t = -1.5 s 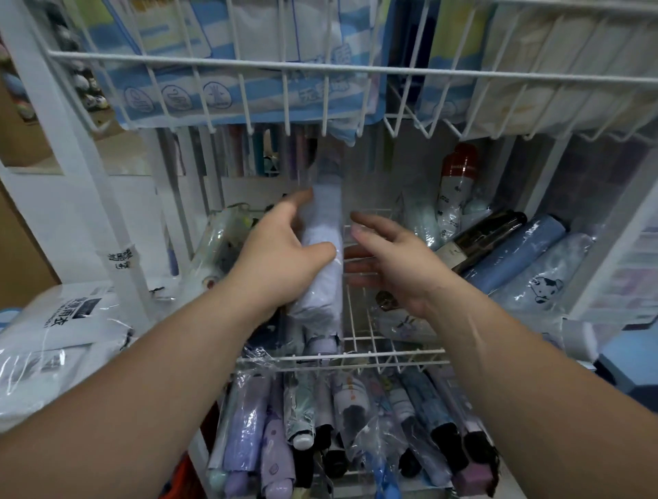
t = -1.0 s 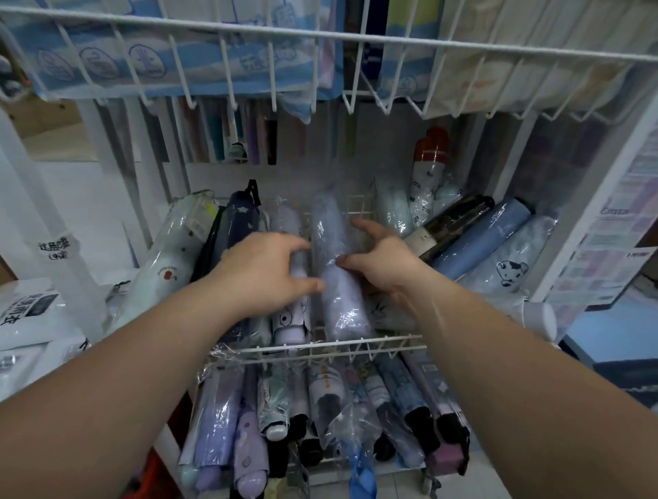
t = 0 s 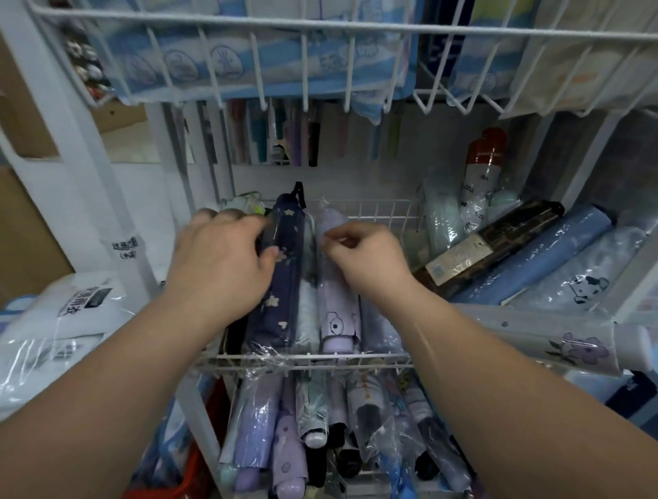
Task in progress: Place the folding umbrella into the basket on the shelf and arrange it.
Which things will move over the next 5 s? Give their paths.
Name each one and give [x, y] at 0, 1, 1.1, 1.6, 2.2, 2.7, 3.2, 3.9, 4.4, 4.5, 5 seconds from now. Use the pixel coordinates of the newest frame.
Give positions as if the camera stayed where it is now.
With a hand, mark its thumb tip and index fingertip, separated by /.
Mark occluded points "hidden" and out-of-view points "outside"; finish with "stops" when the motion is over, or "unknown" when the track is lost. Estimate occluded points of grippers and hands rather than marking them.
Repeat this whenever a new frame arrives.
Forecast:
navy floral folding umbrella: [279, 273] [380, 267] [368, 268] [369, 283] [397, 255] stops
white folding umbrella with purple flowers: [545, 337] [545, 337] [545, 337] [545, 337] [604, 351] [595, 291] [480, 264] [302, 283] [339, 270] stops
brown patterned folding umbrella: [483, 252] [483, 252] [483, 252] [483, 252] [483, 252] [483, 252] [483, 252] [483, 252] [483, 252] [483, 252] [497, 253]
left hand: [273, 247]/[263, 224] [285, 277]/[269, 231] [310, 273]/[289, 229] [360, 312]/[349, 255] [535, 366]/[580, 299] [514, 291]/[532, 240] [435, 209]/[428, 200] [305, 252]/[301, 210] [415, 270]/[409, 228] [478, 273]/[480, 225] [514, 298]/[481, 218]
right hand: [321, 238]/[325, 237] [374, 260]/[387, 230] [360, 266]/[372, 234] [360, 265]/[375, 243] outside [574, 295]/[590, 254] [455, 286]/[462, 239] [323, 295]/[321, 266] [441, 265]/[452, 254] [496, 262]/[504, 253] [527, 297]/[588, 269]

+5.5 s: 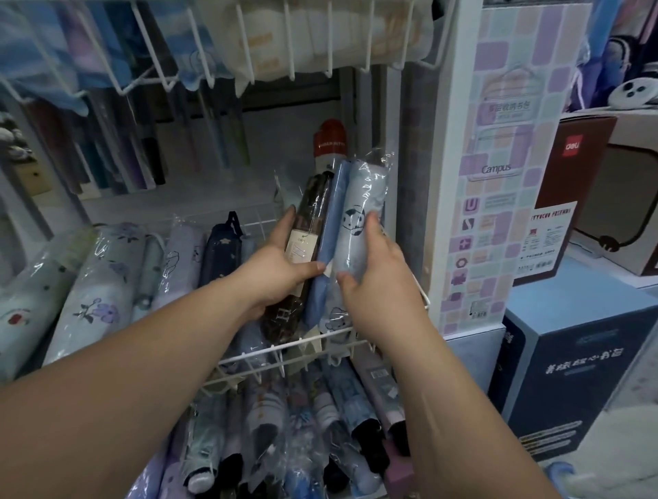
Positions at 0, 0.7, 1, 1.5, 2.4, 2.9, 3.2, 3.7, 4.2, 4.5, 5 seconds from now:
brown patterned folding umbrella: [299, 257] [298, 254] [284, 235] [145, 214] [95, 275] [91, 258] stops
plain blue folding umbrella: [327, 242] [319, 243] [308, 230] [179, 221] [133, 282] [129, 239] stops
pale blue-grey folding umbrella with dog print: [353, 242] [346, 238] [334, 226] [229, 207] [210, 268] [200, 269] [199, 244] stops
sage green folding umbrella: [293, 210] [293, 210] [293, 210] [293, 210] [293, 210] [293, 210] [306, 254] [296, 246] [245, 280] [242, 256] [266, 219]
left hand: [325, 266]/[296, 207] [323, 270]/[298, 210] [308, 246]/[283, 193] [185, 209]/[163, 171] [118, 266]/[119, 213] [180, 255]/[177, 218] [277, 295]/[287, 264] [267, 340]/[292, 318] [219, 281]/[220, 248] [224, 289]/[222, 248] [215, 305]/[218, 248]
right hand: [339, 267]/[372, 203] [337, 260]/[365, 188] [329, 233]/[354, 175] [214, 188]/[232, 149] [192, 248]/[209, 229] [225, 252]/[222, 244] [305, 259]/[311, 227] [311, 278]/[303, 218] [278, 296]/[271, 249] [271, 297]/[278, 253] [287, 293]/[284, 261]

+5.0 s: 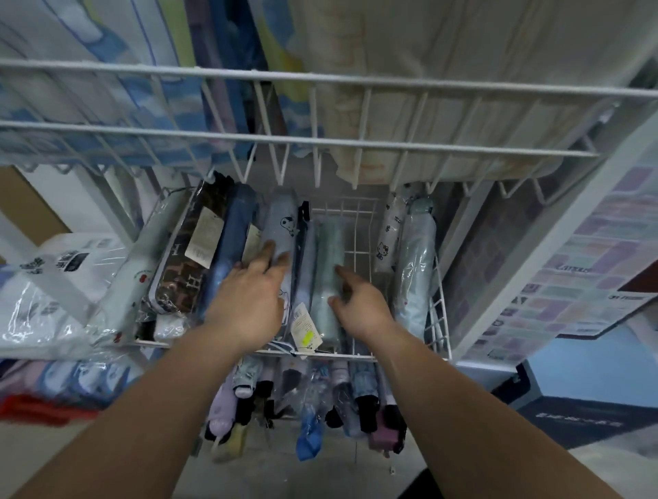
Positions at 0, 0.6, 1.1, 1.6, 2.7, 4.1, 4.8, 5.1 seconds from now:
pale blue-grey folding umbrella with dog print: [278, 247] [278, 247] [278, 247] [278, 247] [278, 247] [278, 247] [266, 263] [315, 263]
sage green folding umbrella: [330, 278] [304, 255] stops
light mint printed folding umbrella: [414, 270] [411, 253] [399, 261] [384, 278] [318, 287] stops
white Hello Kitty folding umbrella with red end: [392, 228] [392, 228] [392, 228] [392, 228] [397, 249] [362, 259] [360, 288] [360, 288]
left hand: [275, 298]/[285, 247] [278, 303]/[286, 253] [339, 320]/[349, 288] [331, 316]/[341, 292] [350, 309]/[363, 277] [261, 284]/[261, 265] [243, 291]/[237, 253] [256, 294]/[247, 255]
right hand: [332, 295]/[337, 261] [394, 283]/[426, 252] [391, 304]/[409, 258] [392, 294]/[399, 244] [394, 282]/[397, 249] [333, 270]/[343, 255] [259, 263]/[282, 218] [321, 261]/[329, 221]

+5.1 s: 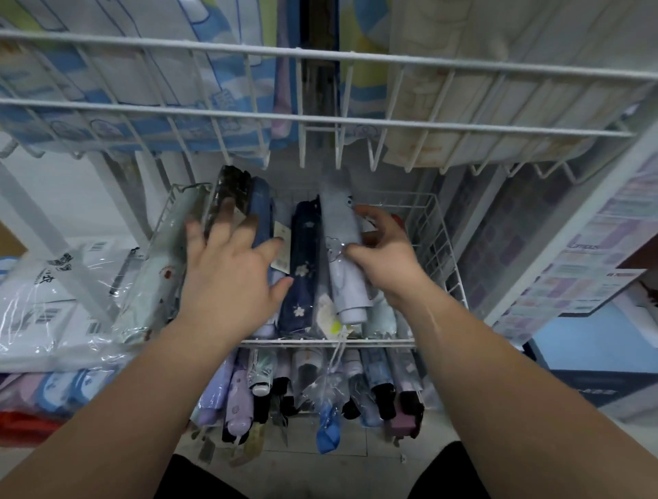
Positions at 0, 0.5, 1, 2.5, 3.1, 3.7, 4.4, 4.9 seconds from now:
brown patterned folding umbrella: [228, 206] [228, 206] [228, 206] [228, 206] [220, 223] [221, 227] [346, 243] [344, 268]
plain blue folding umbrella: [261, 221] [261, 221] [261, 221] [261, 221] [249, 246] [251, 249] [386, 252] [372, 263]
pale blue-grey folding umbrella with dog print: [343, 252] [430, 255] [422, 252] [427, 255] stops
left hand: [288, 284]/[275, 247] [400, 310]/[403, 271] [396, 304]/[407, 274] [359, 271]/[370, 246] [236, 264]/[219, 214] [225, 266]/[220, 217] [339, 272]/[327, 231] [342, 282]/[332, 251]
right hand: [347, 250]/[353, 211] [434, 265]/[431, 243] [433, 290]/[419, 277] [387, 255]/[391, 239] [235, 257]/[252, 224] [242, 259]/[265, 213] [376, 266]/[385, 226] [363, 279]/[370, 241]

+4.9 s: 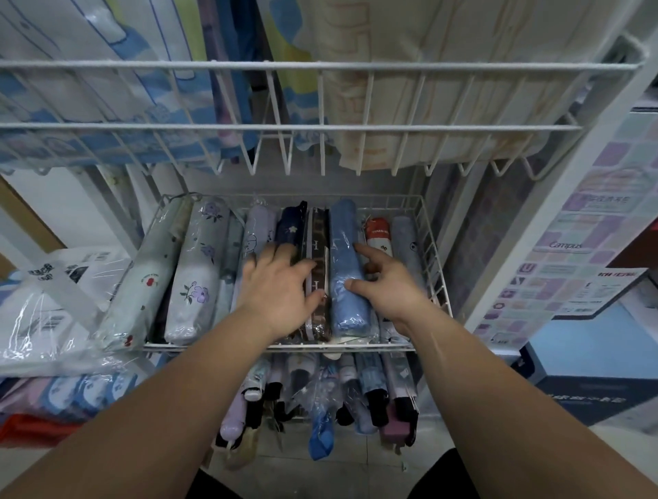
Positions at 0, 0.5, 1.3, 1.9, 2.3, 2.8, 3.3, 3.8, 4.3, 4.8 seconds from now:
white folding umbrella with purple flowers: [197, 271] [197, 271] [201, 272] [266, 250] [404, 259] [404, 268] [410, 264] [398, 263] [402, 254] [403, 255]
brown patterned folding umbrella: [317, 273] [316, 231] stops
plain blue folding umbrella: [347, 268] [335, 268] [335, 247] stops
pale green folding umbrella with red fruit print: [147, 273] [147, 273] [135, 256] [209, 259] [351, 258] [376, 274] stops
left hand: [323, 287]/[316, 256] [305, 288]/[302, 254] [158, 280]/[155, 244] [212, 255]/[204, 221] [345, 253]/[343, 219] [389, 270]/[388, 250] [383, 291]/[372, 248] [377, 308]/[368, 249] [390, 305]/[374, 248] [361, 309]/[339, 248]
right hand: [346, 284]/[354, 245] [327, 288]/[341, 246] [180, 271]/[200, 239] [254, 260]/[264, 209] [400, 264]/[406, 222] [401, 271]/[406, 240] [413, 263]/[420, 232] [401, 272]/[402, 244] [385, 281]/[401, 256] [381, 278]/[404, 255]

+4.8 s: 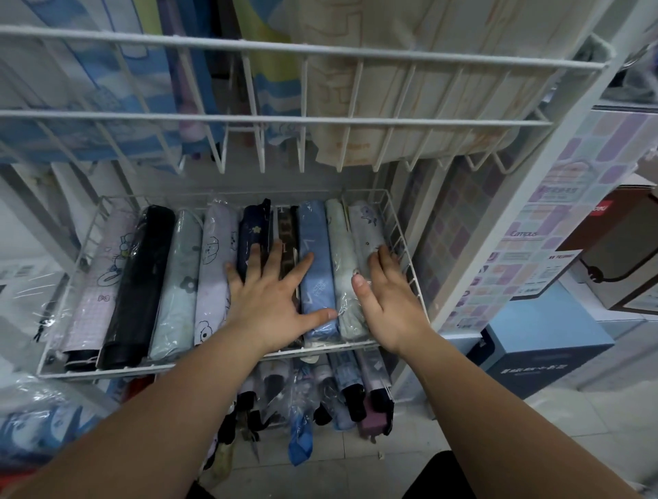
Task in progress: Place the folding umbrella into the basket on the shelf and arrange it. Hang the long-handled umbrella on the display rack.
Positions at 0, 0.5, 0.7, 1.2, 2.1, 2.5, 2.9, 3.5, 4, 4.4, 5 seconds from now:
left hand: [337, 308]/[309, 247] [347, 307]/[318, 246] [359, 306]/[339, 247] [490, 388]/[472, 364] outside outside outside outside outside outside outside
right hand: [356, 276]/[374, 250] [357, 283]/[376, 247] [378, 277]/[398, 245] [532, 395]/[526, 354] outside outside outside outside outside outside outside

